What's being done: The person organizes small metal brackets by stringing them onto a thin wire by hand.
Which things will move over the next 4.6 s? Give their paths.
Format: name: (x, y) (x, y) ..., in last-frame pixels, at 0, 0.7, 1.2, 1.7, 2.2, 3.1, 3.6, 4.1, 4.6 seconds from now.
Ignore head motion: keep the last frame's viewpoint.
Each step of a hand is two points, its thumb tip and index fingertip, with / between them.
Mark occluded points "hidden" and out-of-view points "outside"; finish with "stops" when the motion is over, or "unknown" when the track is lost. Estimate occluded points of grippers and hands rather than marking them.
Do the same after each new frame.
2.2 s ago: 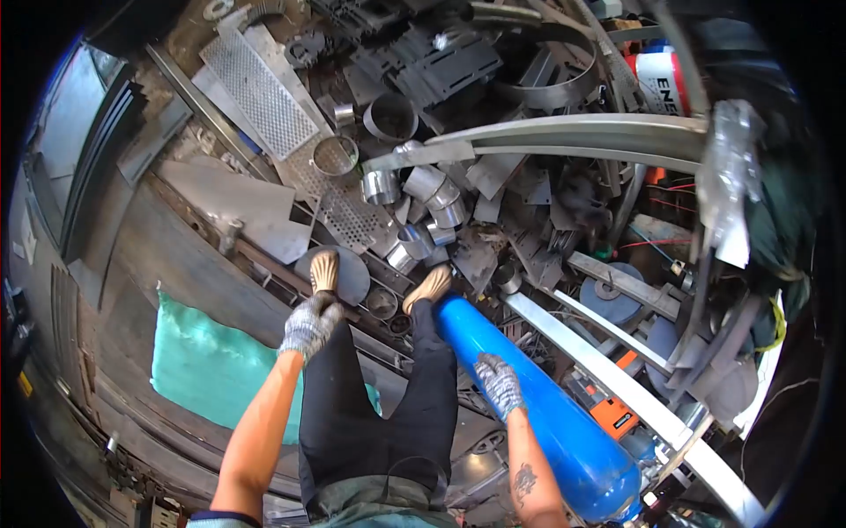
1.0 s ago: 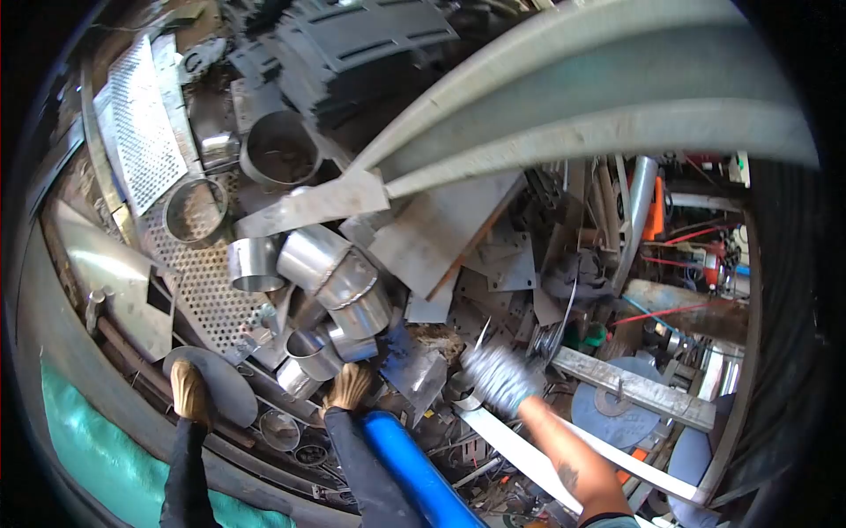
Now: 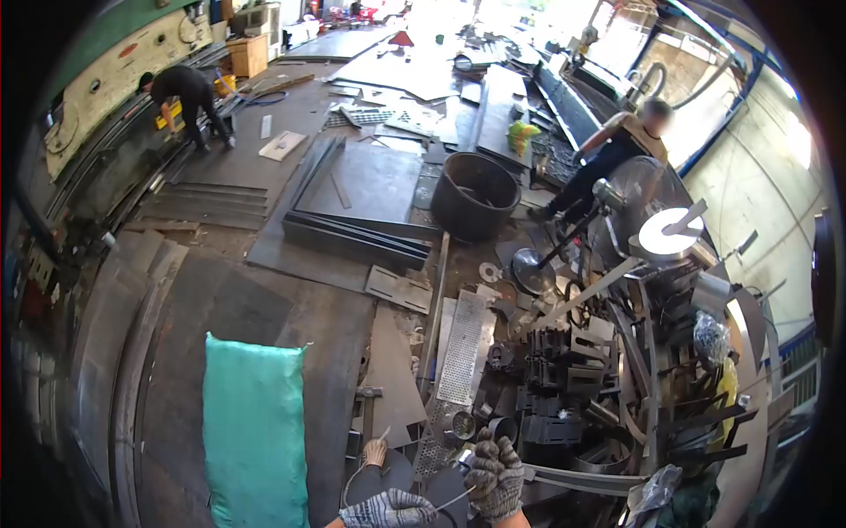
thin metal wire: (436, 508) (487, 360) (439, 238) (356, 130) (343, 97) (408, 52) (422, 42) (454, 37) (495, 46)
left hand: (424, 510)/(433, 509) (476, 374)/(480, 380) (437, 254)/(444, 260) (349, 136)/(356, 142) (339, 103)/(342, 108) (396, 55)/(397, 59) (418, 42)/(418, 44) (453, 34)/(454, 34) (491, 40)/(493, 44)
right hand: (505, 442)/(492, 435) (528, 296)/(521, 298) (472, 184)/(462, 192) (391, 99)/(384, 103) (364, 80)/(357, 84) (422, 46)/(420, 49) (438, 42)/(434, 43) (465, 44)/(463, 43) (489, 46)/(487, 48)

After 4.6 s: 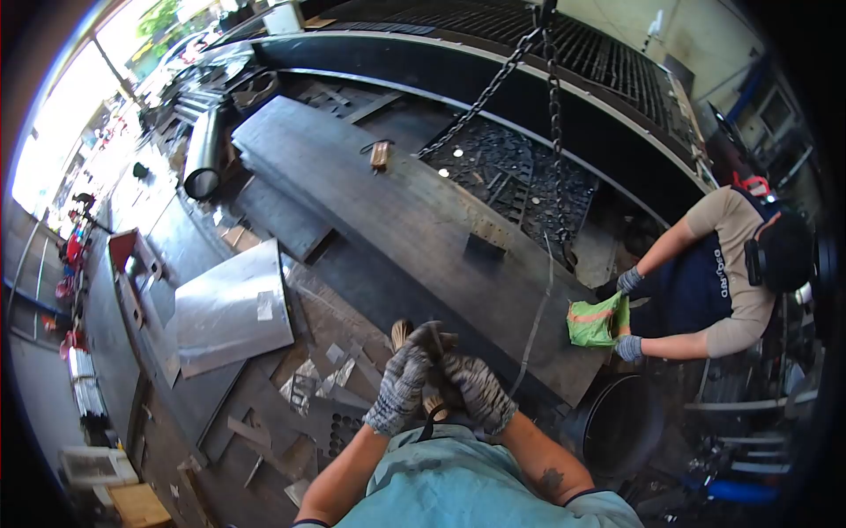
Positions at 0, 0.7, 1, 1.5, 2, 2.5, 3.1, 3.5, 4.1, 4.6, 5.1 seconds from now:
thin metal wire: (518, 380) (483, 250) (478, 240) (482, 230) (493, 245) (483, 240) (516, 271) (486, 257) (436, 219) (354, 161) (353, 196)
left hand: (419, 350)/(432, 332) (446, 210)/(452, 218) (459, 185)/(463, 191) (448, 163)/(453, 171) (433, 158)/(438, 163) (431, 155)/(436, 160) (423, 141)/(425, 147) (432, 140)/(441, 158) (425, 167)/(427, 177) (285, 119)/(294, 120) (282, 163)/(291, 161)
right hand: (444, 367)/(433, 367) (442, 252)/(443, 250) (451, 256)/(454, 261) (446, 254)/(447, 258) (448, 251)/(456, 264) (449, 252)/(452, 267) (451, 264)/(458, 275) (441, 246)/(447, 259) (441, 231)/(445, 247) (367, 180)/(370, 189) (379, 212)/(378, 219)

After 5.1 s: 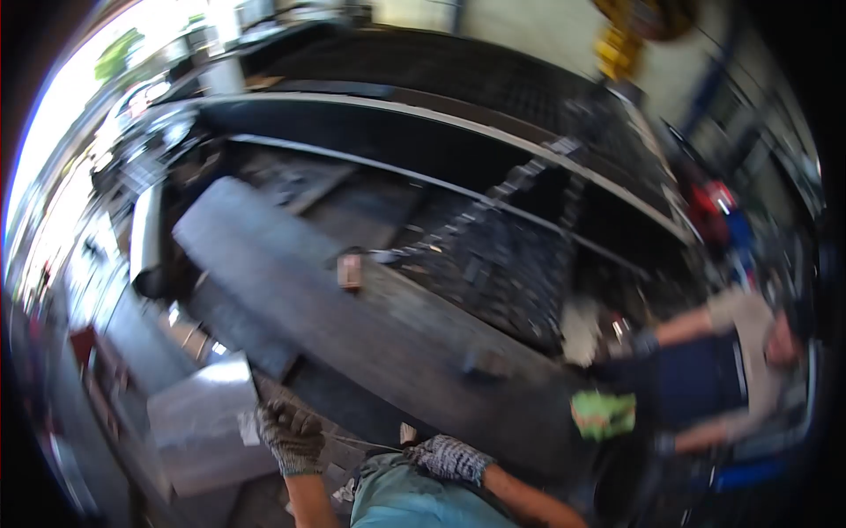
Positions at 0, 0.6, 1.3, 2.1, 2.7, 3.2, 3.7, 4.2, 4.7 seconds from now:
thin metal wire: (377, 446) (445, 434) (472, 427) (459, 428) (455, 430) (463, 438) (492, 455) (495, 458) (476, 453)
left hand: (260, 401)/(276, 410) (393, 337)/(406, 354) (433, 347)/(445, 368) (429, 351)/(439, 372) (423, 338)/(435, 361) (415, 334)/(424, 351) (493, 391)/(499, 415) (490, 396)/(490, 426) (456, 392)/(467, 422)
right hand: (412, 455)/(407, 453) (458, 462)/(455, 456) (483, 449)/(489, 455) (470, 447)/(467, 457) (463, 462)/(462, 468) (471, 462)/(470, 467) (490, 466)/(484, 471) (494, 470)/(488, 466) (476, 464)/(474, 465)

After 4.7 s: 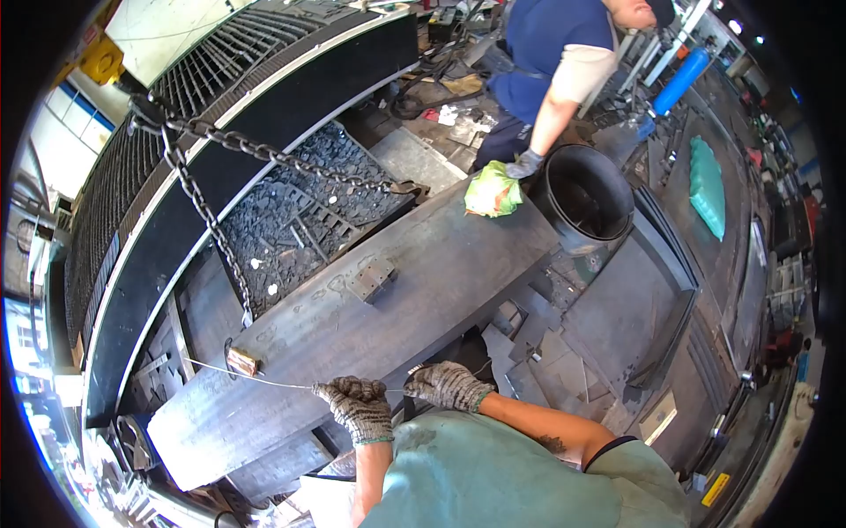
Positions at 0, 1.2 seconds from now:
thin metal wire: (393, 389) (372, 401)
left hand: (310, 386)/(343, 392) (292, 393)/(313, 396)

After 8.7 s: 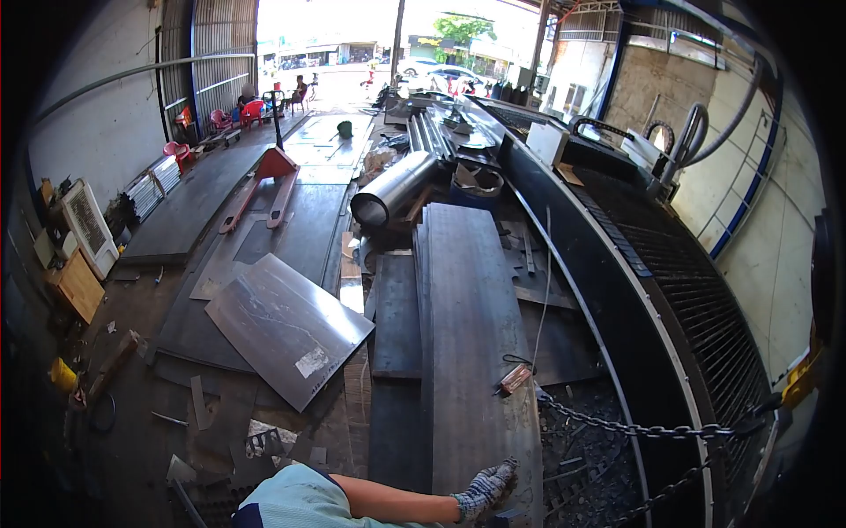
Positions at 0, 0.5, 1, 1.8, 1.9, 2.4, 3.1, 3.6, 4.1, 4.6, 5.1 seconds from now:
thin metal wire: hidden hidden (511, 421) (506, 445) (513, 435) (515, 446) (496, 436) (496, 428) (503, 438) outside outside

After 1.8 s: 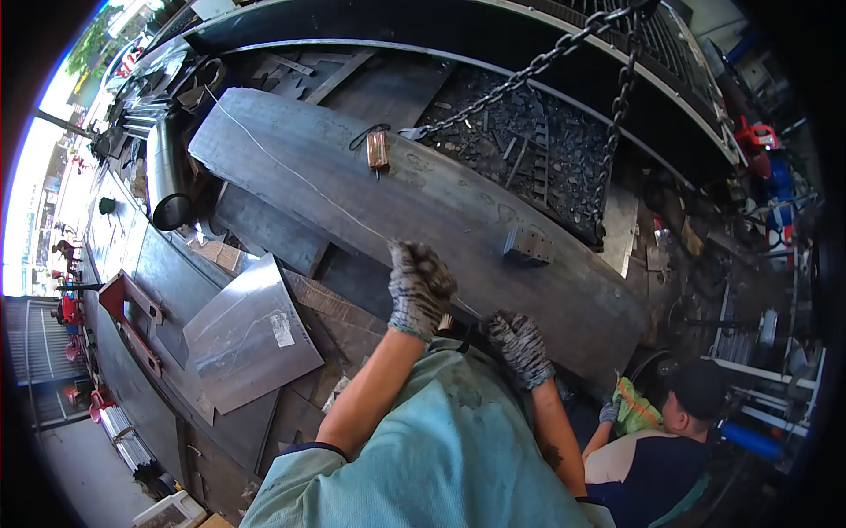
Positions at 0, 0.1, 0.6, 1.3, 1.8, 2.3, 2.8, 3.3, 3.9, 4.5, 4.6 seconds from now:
thin metal wire: (377, 235) (367, 221) (391, 222) (372, 232) (363, 225) (378, 225) (556, 245) (587, 254) (567, 171) (573, 225) (562, 222)
left hand: (393, 235)/(421, 252) (381, 223)/(407, 242) (404, 227)/(427, 247) (387, 242)/(402, 259) (384, 237)/(400, 259) (385, 213)/(407, 226) (584, 244)/(590, 242) (592, 243)/(594, 242) (542, 242)/(529, 236) (528, 246)/(509, 239) (529, 249)/(508, 241)
right hand: (492, 323)/(488, 324) (503, 329)/(495, 335) (497, 341)/(490, 339) (478, 345)/(478, 342) (482, 346)/(489, 352) (530, 335)/(525, 330) (688, 301)/(687, 290) (634, 253)/(632, 246) (629, 195)/(629, 198) (624, 213)/(620, 212) (597, 229)/(595, 227)

